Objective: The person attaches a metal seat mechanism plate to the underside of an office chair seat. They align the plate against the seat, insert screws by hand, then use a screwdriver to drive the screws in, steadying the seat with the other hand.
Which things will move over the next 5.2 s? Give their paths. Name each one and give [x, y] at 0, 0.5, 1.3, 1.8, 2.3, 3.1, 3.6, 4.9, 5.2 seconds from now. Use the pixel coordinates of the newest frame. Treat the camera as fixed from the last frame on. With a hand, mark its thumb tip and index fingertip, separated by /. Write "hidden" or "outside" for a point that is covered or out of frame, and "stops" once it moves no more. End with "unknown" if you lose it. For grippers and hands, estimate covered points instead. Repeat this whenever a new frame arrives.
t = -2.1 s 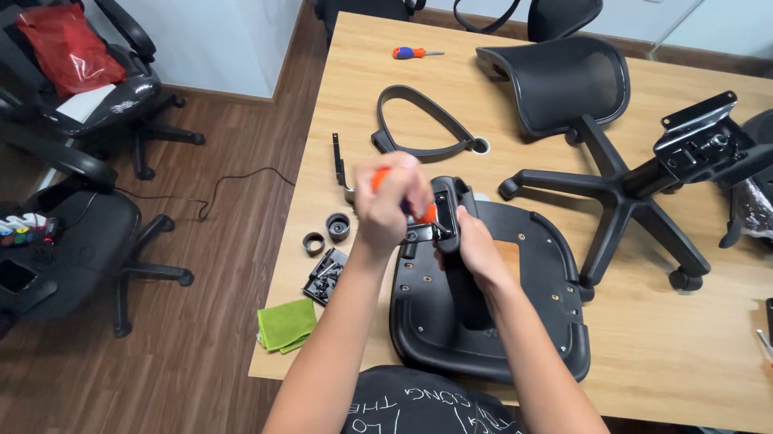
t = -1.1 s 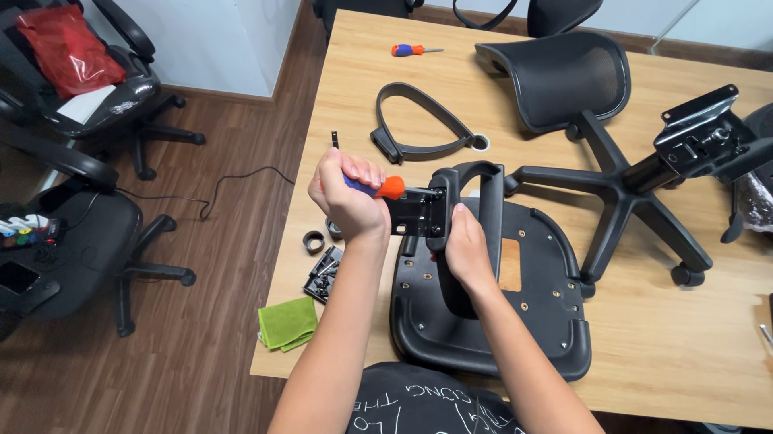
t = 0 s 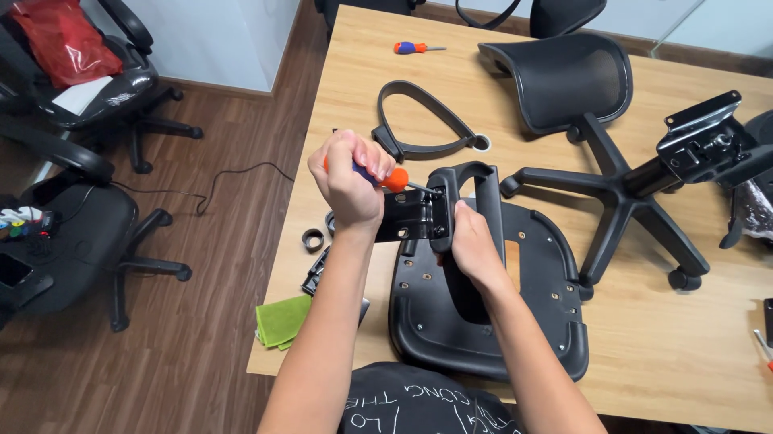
orange and blue screwdriver: [388, 177] [351, 169] [334, 208] [351, 241] [368, 263] [371, 250] [368, 270] stops
black armrest with metal mounting plate: [449, 229] [457, 227] [468, 228] [459, 232] [454, 227] [522, 244] [617, 282] [679, 326] [679, 328]
left hand: [346, 134]/[358, 165] [279, 136]/[304, 164] [308, 177]/[306, 177] [351, 220]/[341, 211] [380, 240]/[368, 228] [382, 251]/[365, 236] [458, 249]/[452, 250] [564, 349]/[550, 339] [572, 343]/[553, 327]
right hand: [462, 200]/[441, 226] [473, 199]/[446, 220] [480, 205]/[460, 226] [463, 213]/[451, 229] [456, 213]/[446, 222] [524, 233]/[518, 236] [624, 266]/[608, 267] [686, 304]/[662, 312] [688, 306]/[666, 314]

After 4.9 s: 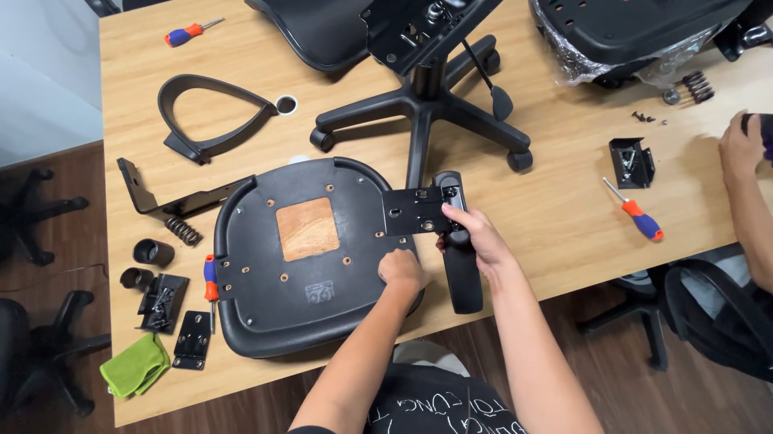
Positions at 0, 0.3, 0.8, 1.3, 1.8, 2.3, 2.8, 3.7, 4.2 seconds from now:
black armrest with metal mounting plate: [452, 228] [456, 229] [458, 228] [450, 217] [443, 224] [429, 235] [411, 239] [402, 233] [404, 236]
black chair seat with wooden square: [316, 256] [320, 254] [325, 253] [320, 247] [316, 249] [315, 256] [303, 260] [300, 255] [295, 259]
left hand: [420, 279]/[409, 274] [421, 271]/[404, 262] [388, 223]/[382, 218] [387, 193]/[394, 189] [383, 195]/[385, 196] [372, 196]/[382, 193] [354, 194]/[369, 189] [347, 190]/[362, 184] [336, 190]/[343, 185]
right hand: [446, 205]/[440, 219] [451, 205]/[445, 219] [450, 203]/[446, 217] [440, 210]/[438, 210] [433, 215]/[431, 215] [411, 226]/[408, 219] [384, 232]/[390, 228] [379, 231]/[387, 219] [382, 227]/[388, 222]

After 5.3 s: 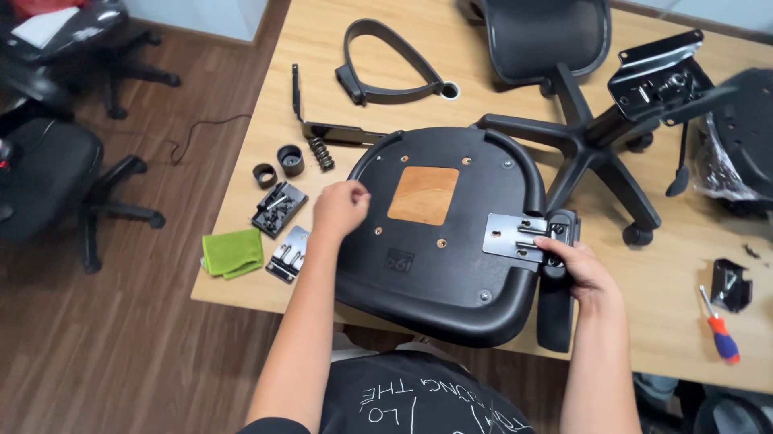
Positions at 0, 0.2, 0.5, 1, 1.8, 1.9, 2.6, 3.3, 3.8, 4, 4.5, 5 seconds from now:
black armrest with metal mounting plate: [552, 259] [565, 256] [566, 249] [562, 242] [554, 237] [553, 241] [556, 252] [555, 253] [555, 255] [555, 253] [557, 252] [564, 243]
small dark screw: hidden hidden hidden hidden [301, 185] [312, 164] [499, 217] [500, 213] [498, 215] [498, 216] [502, 214] [496, 210]
left hand: [370, 198]/[367, 197] [314, 200]/[313, 200] [284, 208]/[288, 200] [298, 205]/[301, 197] [307, 187]/[303, 184] [317, 164]/[312, 161] [493, 215]/[498, 207] [493, 213]/[496, 205] [492, 215]/[492, 210] [491, 215]/[493, 210] [493, 214]/[495, 210] [490, 210]/[491, 203]
right hand: [540, 240]/[538, 239] [548, 237]/[553, 237] [548, 231]/[553, 233] [543, 229]/[550, 230] [534, 224]/[543, 225] [533, 227]/[540, 228] [538, 236]/[540, 233] [546, 238]/[539, 230] [560, 240]/[548, 234] [552, 246]/[537, 237] [554, 256]/[541, 237] [556, 238]/[542, 226]

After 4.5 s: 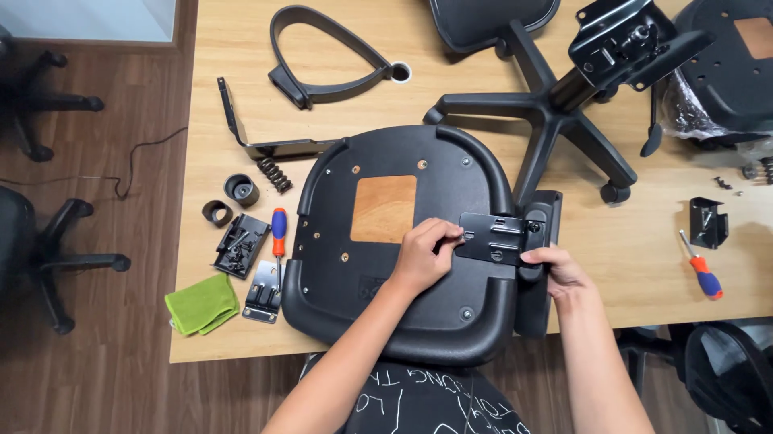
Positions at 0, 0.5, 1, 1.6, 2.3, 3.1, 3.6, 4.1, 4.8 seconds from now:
black armrest with metal mounting plate: [529, 251] [534, 245] [535, 251] [536, 254] [534, 252] [533, 254] [533, 256] [536, 261] [538, 265]
small dark screw: [465, 236] [458, 236] [462, 236] [462, 237] [463, 238] hidden hidden hidden [476, 253]
left hand: [456, 237]/[457, 234] [452, 235]/[451, 230] [455, 236]/[453, 230] [460, 239]/[459, 231] [464, 244]/[463, 234] [469, 245]/[466, 238] [473, 248]/[470, 235] [461, 256]/[476, 248] [485, 262]/[479, 241]

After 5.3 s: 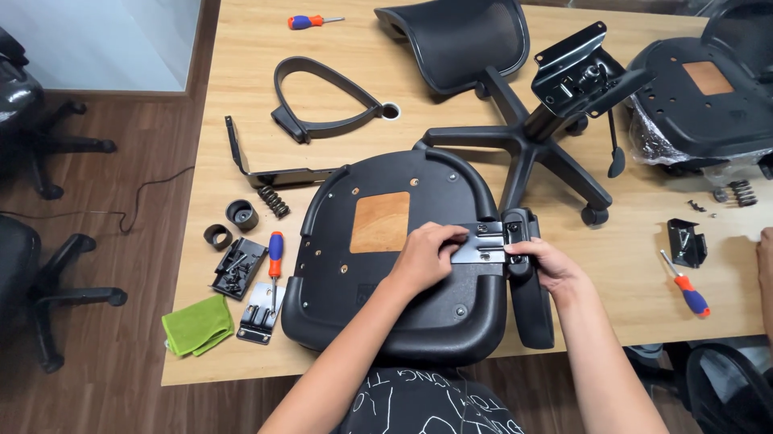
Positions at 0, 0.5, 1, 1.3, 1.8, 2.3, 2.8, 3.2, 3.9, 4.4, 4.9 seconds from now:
left hand: [456, 248]/[461, 231] [455, 248]/[465, 232] [460, 246]/[459, 234] [465, 253]/[464, 240] [471, 254]/[469, 244] [468, 256]/[466, 237] [466, 257]/[463, 240] [423, 227]/[423, 214] [202, 264]/[195, 259] [221, 258]/[217, 262] [226, 256]/[225, 263]
right hand: [509, 247]/[499, 242] [509, 248]/[499, 239] [510, 239]/[498, 240] [507, 248]/[495, 250] [505, 252]/[494, 254] [503, 251]/[493, 253] [498, 241]/[506, 246] [435, 206]/[441, 197] [230, 237]/[232, 231] [238, 250]/[238, 243] [243, 242]/[241, 237]

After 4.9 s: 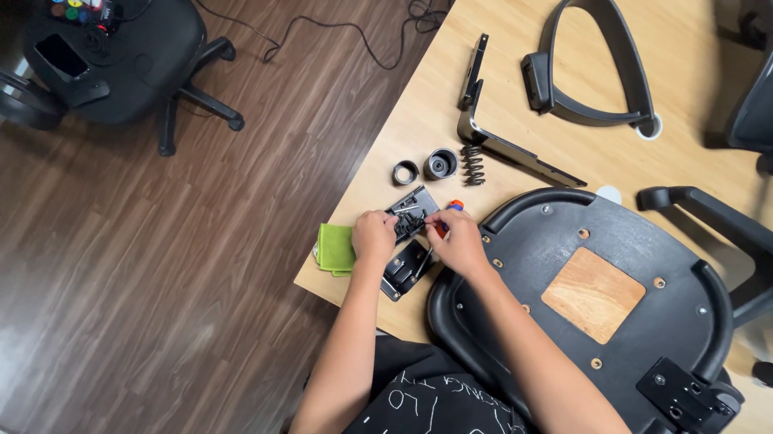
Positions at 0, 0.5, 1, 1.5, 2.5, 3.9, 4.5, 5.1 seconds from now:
small dark screw: [425, 222] [425, 215] [457, 218] [541, 259] [650, 345] [462, 209] [461, 213] [494, 206]
left hand: [394, 217]/[389, 222] [416, 208]/[421, 216] [443, 223]/[451, 210] [546, 268]/[554, 258] [656, 355]/[666, 347] [418, 203]/[419, 193] [422, 197]/[425, 192] [473, 182]/[484, 184]
right hand: [430, 228]/[430, 221] [431, 221]/[425, 215] [455, 218]/[449, 220] [537, 260]/[530, 246] [656, 352]/[642, 344] [474, 208]/[466, 204] [470, 209]/[463, 208] [505, 206]/[499, 200]

